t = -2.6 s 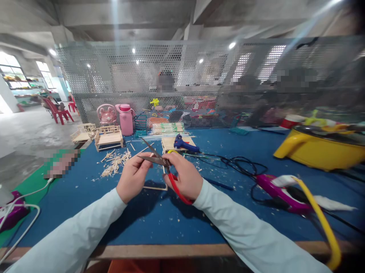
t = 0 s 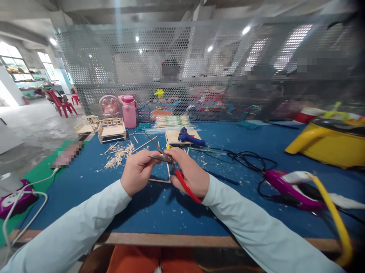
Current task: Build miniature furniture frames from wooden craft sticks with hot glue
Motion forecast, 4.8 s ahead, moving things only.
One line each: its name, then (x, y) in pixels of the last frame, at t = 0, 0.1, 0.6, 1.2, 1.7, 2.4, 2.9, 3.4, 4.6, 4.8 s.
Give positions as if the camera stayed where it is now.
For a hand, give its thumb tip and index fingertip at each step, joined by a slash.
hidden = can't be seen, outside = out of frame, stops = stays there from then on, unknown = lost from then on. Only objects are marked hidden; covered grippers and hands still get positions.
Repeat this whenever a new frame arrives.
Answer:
scissors with red and yellow handles: (173, 162) (173, 162) (174, 162) (202, 159) (213, 184) (213, 173) stops
thin wooden craft stick: (158, 155) (157, 155) (156, 155) (161, 152) (183, 192) (174, 187) (155, 169) (154, 175) stops
left hand: (156, 158)/(164, 159) (156, 158)/(164, 159) (155, 158)/(165, 159) (156, 159)/(166, 153) (171, 191)/(186, 186) (169, 186)/(177, 179) (133, 154)/(139, 143) (144, 180)/(149, 162) (144, 175)/(144, 173) (144, 176)/(144, 174)
right hand: (175, 176)/(161, 155) (175, 175)/(162, 155) (176, 170)/(165, 161) (198, 168)/(200, 162) (202, 187)/(210, 181) (196, 183)/(187, 175) (167, 169)/(165, 173) (165, 175)/(164, 179) (167, 183)/(162, 179) (167, 183)/(162, 179)

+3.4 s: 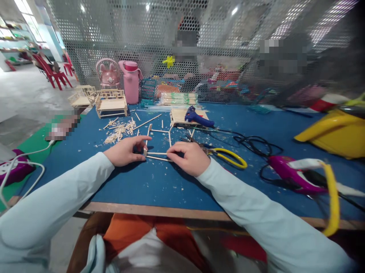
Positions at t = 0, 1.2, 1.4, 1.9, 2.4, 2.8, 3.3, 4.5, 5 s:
rectangular wooden stick frame: (158, 146) (161, 144) (160, 144) (160, 145) (161, 140) (170, 131) (166, 132) (166, 129) (165, 117)
thin wooden craft stick: (157, 153) (157, 153) (156, 153) (157, 153) (160, 143) (171, 134) (169, 135) stops
left hand: (146, 158)/(152, 140) (146, 153)/(146, 151) (146, 154)/(146, 151) (146, 156)/(148, 150) (150, 147)/(145, 148) (159, 135)/(154, 140) (156, 134)/(154, 143) (155, 134)/(152, 142) (151, 139)/(155, 139)
right hand: (169, 153)/(167, 157) (169, 161)/(165, 158) (170, 161)/(165, 158) (168, 162)/(165, 160) (173, 149)/(170, 149) (184, 138)/(178, 137) (185, 137)/(177, 139) (184, 139)/(183, 135) (186, 139)/(182, 134)

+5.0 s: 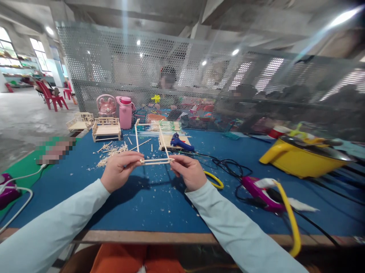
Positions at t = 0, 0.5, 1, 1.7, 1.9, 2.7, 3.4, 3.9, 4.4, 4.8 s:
scissors with red and yellow handles: (209, 176) (209, 176) (209, 176) (209, 176) (209, 176) (209, 176) (209, 176) (209, 176) (209, 176) (191, 175)
rectangular wooden stick frame: (152, 143) (156, 140) (156, 140) (152, 163) (153, 162) (152, 166) (152, 168) (151, 167) (153, 174) (153, 174)
thin wooden craft stick: (156, 160) (159, 163) (159, 163) (154, 163) (154, 162) (151, 174) (149, 176) (149, 177) (160, 156) (160, 160)
left hand: (140, 162)/(144, 162) (138, 175)/(148, 172) (138, 176)/(149, 174) (145, 162)/(141, 169) (145, 161)/(141, 168) (138, 174)/(140, 175) (139, 177)/(138, 175) (139, 177)/(139, 175) (150, 162)/(153, 150) (164, 162)/(167, 169)
right hand: (169, 163)/(167, 158) (172, 164)/(173, 160) (172, 165)/(175, 161) (166, 165)/(167, 167) (166, 165)/(168, 167) (163, 180)/(165, 178) (162, 183)/(161, 182) (163, 183)/(161, 184) (173, 160)/(170, 161) (193, 175)/(192, 163)

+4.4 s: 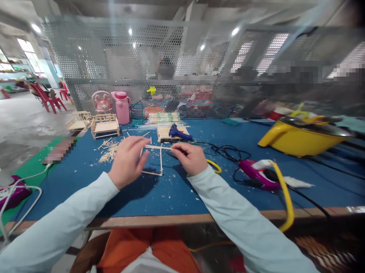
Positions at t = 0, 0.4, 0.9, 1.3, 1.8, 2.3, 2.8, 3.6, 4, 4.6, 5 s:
scissors with red and yellow handles: (211, 164) (189, 162) (191, 164) (192, 160) (170, 165) (173, 169) (174, 170) (170, 163) (169, 164) (173, 171) (200, 164)
thin wooden craft stick: (159, 147) (159, 152) (156, 151) (156, 153) (155, 152) (153, 156) (153, 158) (152, 153) (151, 153) (153, 154) (155, 152)
left hand: (149, 153)/(151, 142) (163, 153)/(166, 159) (157, 151)/(161, 153) (158, 152)/(160, 156) (158, 154)/(159, 161) (159, 157)/(159, 166) (160, 159)/(157, 170) (160, 160)/(161, 156) (159, 160)/(161, 157) (160, 160)/(161, 158) (154, 155)/(162, 151)
right hand: (172, 151)/(169, 151) (193, 164)/(191, 152) (198, 174)/(195, 160) (196, 171)/(191, 158) (164, 172)/(166, 160) (163, 178)/(165, 161) (177, 175)/(166, 165) (174, 172)/(166, 157) (171, 173)/(163, 158) (173, 173)/(163, 166) (200, 171)/(199, 162)

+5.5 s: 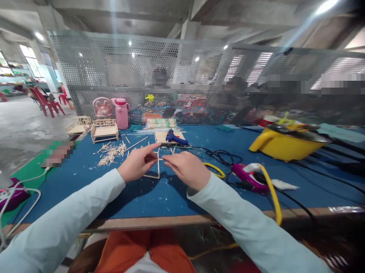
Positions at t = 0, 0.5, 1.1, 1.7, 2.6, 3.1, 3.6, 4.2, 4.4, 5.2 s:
rectangular wooden stick frame: (152, 166) (152, 166) (145, 163) (146, 164) (147, 164) (145, 163) (144, 162) (144, 161) (145, 163) (142, 161)
thin wooden craft stick: (159, 159) (148, 165) (146, 172) (148, 174) (147, 174) (147, 174) (146, 170) (145, 171) (145, 171) (145, 167)
left hand: (154, 162)/(162, 146) (130, 161)/(136, 149) (138, 174)/(144, 160) (138, 175)/(145, 162) (138, 174)/(144, 163) (139, 175)/(145, 164) (138, 175)/(143, 163) (137, 172)/(141, 162) stops
right hand: (166, 162)/(163, 158) (156, 170)/(155, 173) (156, 175)/(155, 178) (157, 176)/(156, 180) (156, 181)/(157, 180) (156, 176)/(155, 179) (154, 171)/(153, 174) (157, 180)/(153, 173) (157, 179)/(152, 173) (156, 168)/(151, 169)

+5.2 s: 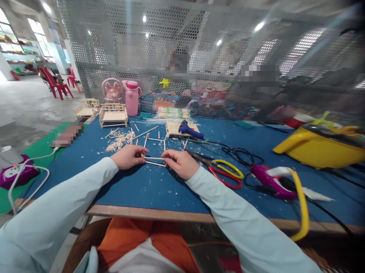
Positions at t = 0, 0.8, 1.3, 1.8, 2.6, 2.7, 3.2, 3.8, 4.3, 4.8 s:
rectangular wooden stick frame: (155, 151) (155, 150) (156, 150) (157, 151) (164, 125) (163, 127) (160, 129) (161, 128) (156, 146) (153, 146)
thin wooden craft stick: (154, 158) (155, 158) (156, 160) (157, 162) (162, 145) (163, 145) (165, 146) (164, 146) (162, 145) (157, 150)
left hand: (145, 161)/(149, 154) (146, 160)/(150, 153) (148, 163)/(152, 155) (148, 162)/(151, 155) (144, 152)/(151, 151) (145, 155)/(153, 155) (146, 155)/(152, 155) (146, 155)/(152, 156) (151, 150)/(148, 135) (148, 153)/(148, 142)
right hand: (166, 160)/(161, 160) (165, 163)/(161, 159) (165, 161)/(165, 163) (169, 169)/(167, 165) (174, 150)/(173, 151) (176, 149)/(175, 150) (175, 151)/(181, 151) (178, 151)/(178, 154) (168, 154)/(171, 151) (163, 157)/(164, 143)

